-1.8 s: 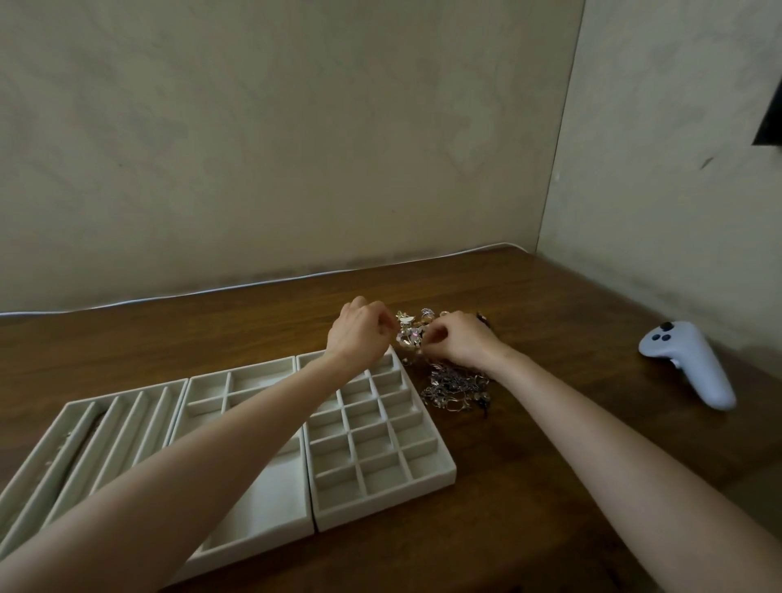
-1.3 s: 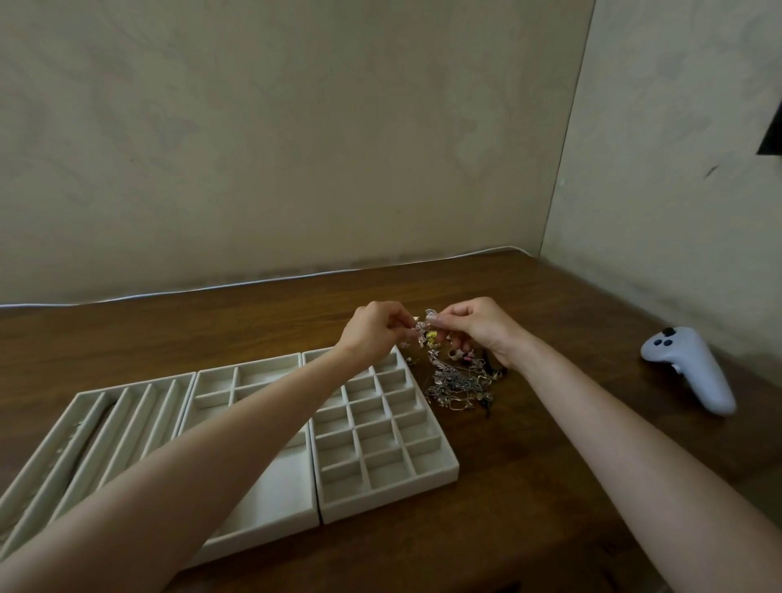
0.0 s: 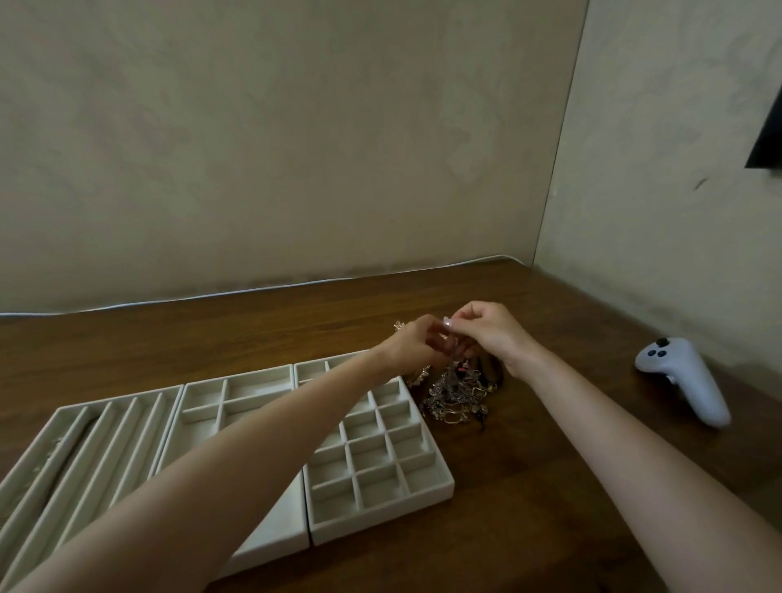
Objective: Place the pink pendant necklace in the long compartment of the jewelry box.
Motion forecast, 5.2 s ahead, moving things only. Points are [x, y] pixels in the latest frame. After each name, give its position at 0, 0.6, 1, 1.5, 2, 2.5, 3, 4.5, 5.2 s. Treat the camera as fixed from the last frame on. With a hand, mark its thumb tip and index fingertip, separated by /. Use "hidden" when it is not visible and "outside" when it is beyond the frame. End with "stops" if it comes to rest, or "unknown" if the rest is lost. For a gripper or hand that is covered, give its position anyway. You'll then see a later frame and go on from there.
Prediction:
pink pendant necklace: [450, 358] [446, 360] [438, 360] [441, 343] [446, 315] [441, 331] [424, 342] [430, 344] [431, 327]
silver pendant necklace: hidden hidden hidden hidden [453, 300] [474, 295] [496, 286] [464, 363] [468, 367]
left hand: [448, 364]/[449, 335] [441, 353]/[433, 352] [442, 329]/[438, 331] [440, 345]/[432, 330] [432, 323]/[442, 330] [427, 348]/[434, 342] [418, 323]/[425, 330] [429, 328]/[430, 314] [429, 295]/[431, 286]
right hand: [443, 322]/[446, 327] [446, 330]/[447, 331] [447, 374]/[425, 357] [446, 315]/[441, 327] [453, 281]/[446, 288] [491, 265]/[467, 274] [512, 261]/[469, 269] [453, 345]/[442, 339] [440, 322]/[437, 322]

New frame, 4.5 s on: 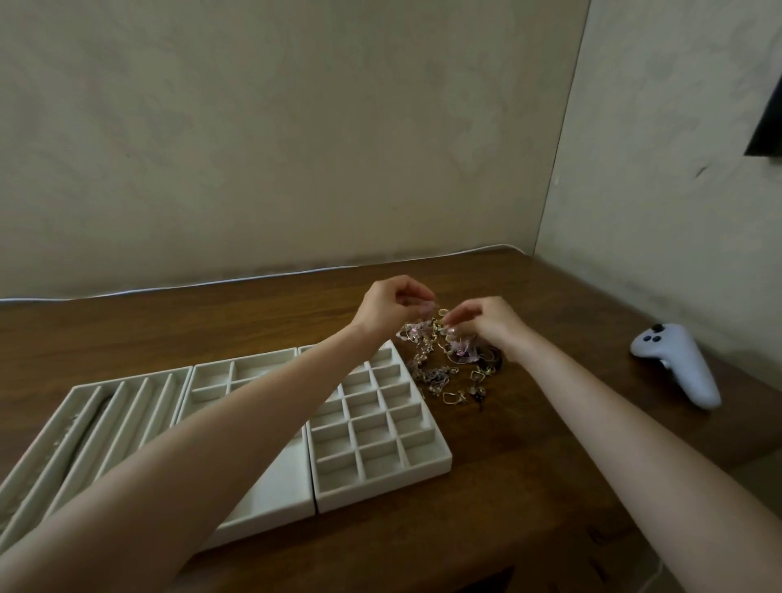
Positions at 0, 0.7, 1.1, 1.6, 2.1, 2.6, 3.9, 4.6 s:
pink pendant necklace: [430, 328] [432, 312] [439, 320] [430, 289] [443, 270] [425, 270] [258, 285] [131, 367]
left hand: [430, 312]/[430, 299] [430, 281]/[432, 272] [447, 308]/[446, 300] [391, 266]/[395, 276] [402, 292]/[404, 298] [388, 305]/[396, 316] [275, 337]/[278, 332] [107, 459]/[101, 436]
right hand: [453, 330]/[442, 324] [440, 307]/[437, 307] [439, 296]/[439, 292] [458, 292]/[467, 318] [477, 266]/[460, 254] [480, 228]/[469, 222] [257, 180]/[222, 170] [181, 281]/[143, 274]

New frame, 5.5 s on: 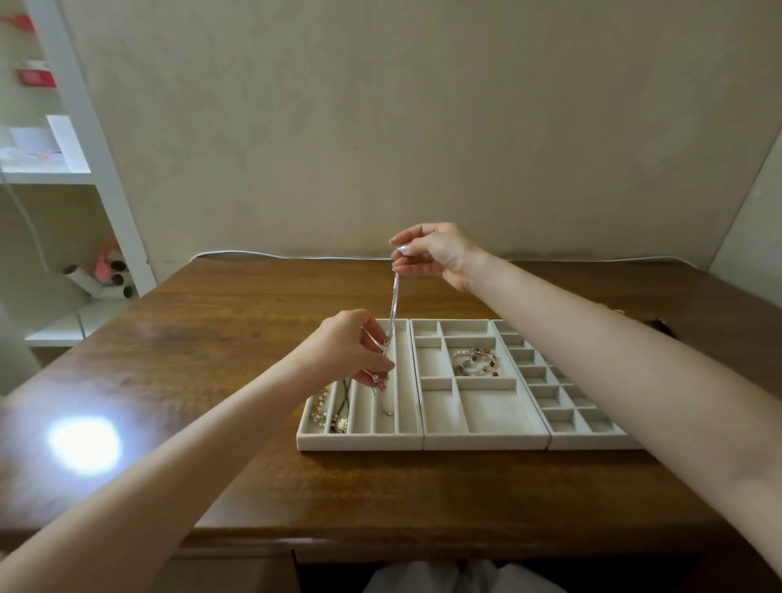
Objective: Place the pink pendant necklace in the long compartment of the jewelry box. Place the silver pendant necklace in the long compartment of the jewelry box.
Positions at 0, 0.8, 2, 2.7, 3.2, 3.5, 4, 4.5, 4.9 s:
pink pendant necklace: [392, 318] [390, 340] [388, 389] [385, 394] [390, 372] stops
left hand: [389, 366]/[383, 345] [399, 383]/[393, 384] [417, 367]/[413, 374] [402, 356]/[402, 359] [404, 356]/[406, 358] [421, 324]/[417, 321] [536, 338]/[531, 327] [619, 340]/[606, 331] [612, 341]/[609, 334]
right hand: [407, 257]/[396, 249] [386, 272]/[372, 266] [386, 317]/[379, 316] [383, 313]/[373, 310] [391, 315]/[382, 315] [422, 313]/[413, 313] [585, 317]/[577, 315] [666, 337]/[655, 334] [654, 352]/[659, 352]

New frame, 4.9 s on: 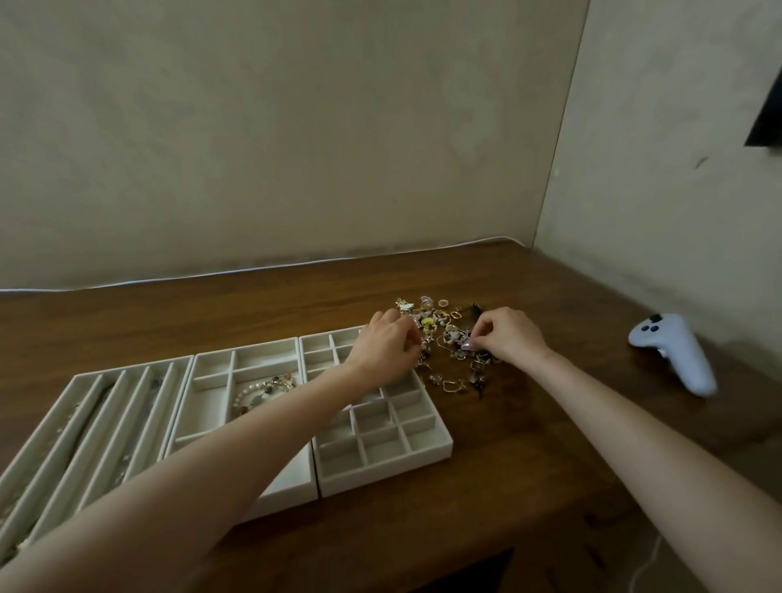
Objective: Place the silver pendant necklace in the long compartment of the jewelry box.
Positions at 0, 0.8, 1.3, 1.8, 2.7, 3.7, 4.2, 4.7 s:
silver pendant necklace: [466, 344] [450, 276] [430, 273] [401, 278] [351, 298] [345, 308] [345, 308] [347, 314]
left hand: [420, 340]/[420, 332] [457, 313]/[454, 308] [409, 270]/[435, 279] [393, 296]/[396, 286] [340, 290]/[340, 267] [341, 308]/[349, 293] [342, 299]/[338, 296] [346, 292]/[346, 305]
right hand: [466, 342]/[470, 341] [453, 244]/[457, 249] [456, 248]/[461, 254] [425, 237]/[423, 246] [380, 273]/[369, 270] [374, 251]/[369, 267] stops

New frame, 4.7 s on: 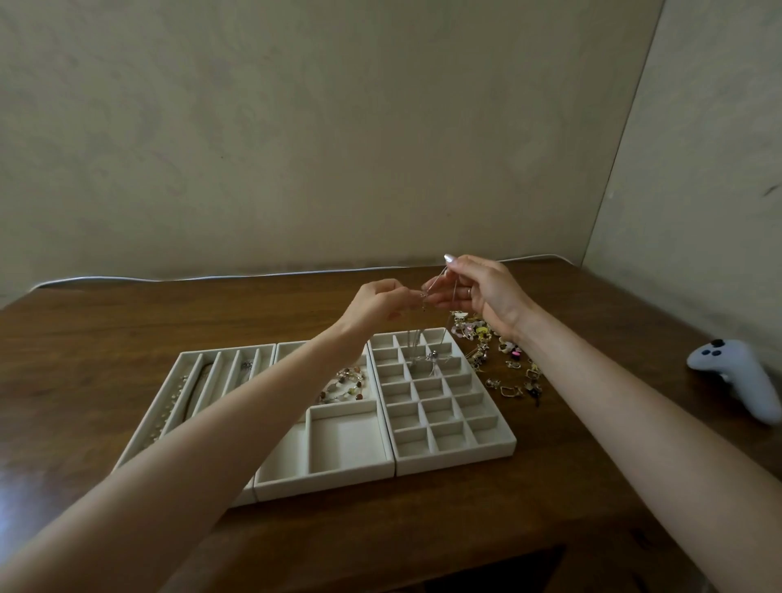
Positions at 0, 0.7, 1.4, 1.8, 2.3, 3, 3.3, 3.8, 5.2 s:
silver pendant necklace: [423, 315] [429, 320] [425, 315] [425, 316] [416, 326] [415, 286] [407, 284] [411, 305] [401, 324]
left hand: [421, 296]/[419, 308] [435, 310]/[435, 320] [416, 303]/[417, 292] [410, 285]/[414, 291] [429, 266]/[427, 271] [372, 250]/[381, 264] [366, 247]/[382, 277] [377, 267]/[413, 296] [406, 343]/[399, 334]
right hand: [445, 259]/[441, 279] [443, 265]/[437, 280] [455, 265]/[452, 280] [456, 265]/[456, 283] [417, 283]/[406, 288] [454, 269]/[450, 265] [446, 248]/[429, 284] [440, 238]/[412, 276] [417, 301]/[423, 318]

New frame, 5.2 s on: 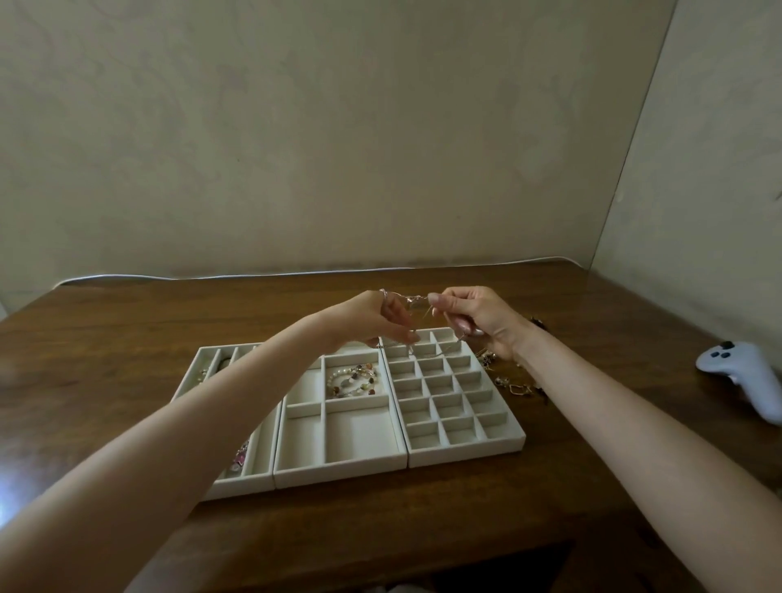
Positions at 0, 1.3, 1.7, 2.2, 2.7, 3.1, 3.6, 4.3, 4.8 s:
silver pendant necklace: [413, 322] [373, 323] [313, 326] [285, 330] [292, 338] [282, 347] [282, 347] [281, 352] [279, 353]
left hand: [418, 340]/[411, 331] [363, 294]/[359, 307] [308, 325]/[302, 319] [272, 330]/[268, 319] [275, 367]/[273, 361] [280, 335]/[282, 337] [281, 336]/[282, 330] [279, 322]/[277, 334] [280, 319]/[274, 336]
right hand: [429, 299]/[435, 316] [373, 317]/[375, 307] [313, 313]/[309, 300] [294, 321]/[285, 311] [306, 311]/[296, 300] [290, 339]/[287, 333] [286, 342]/[290, 337] [284, 340]/[284, 334] [280, 338]/[279, 348]

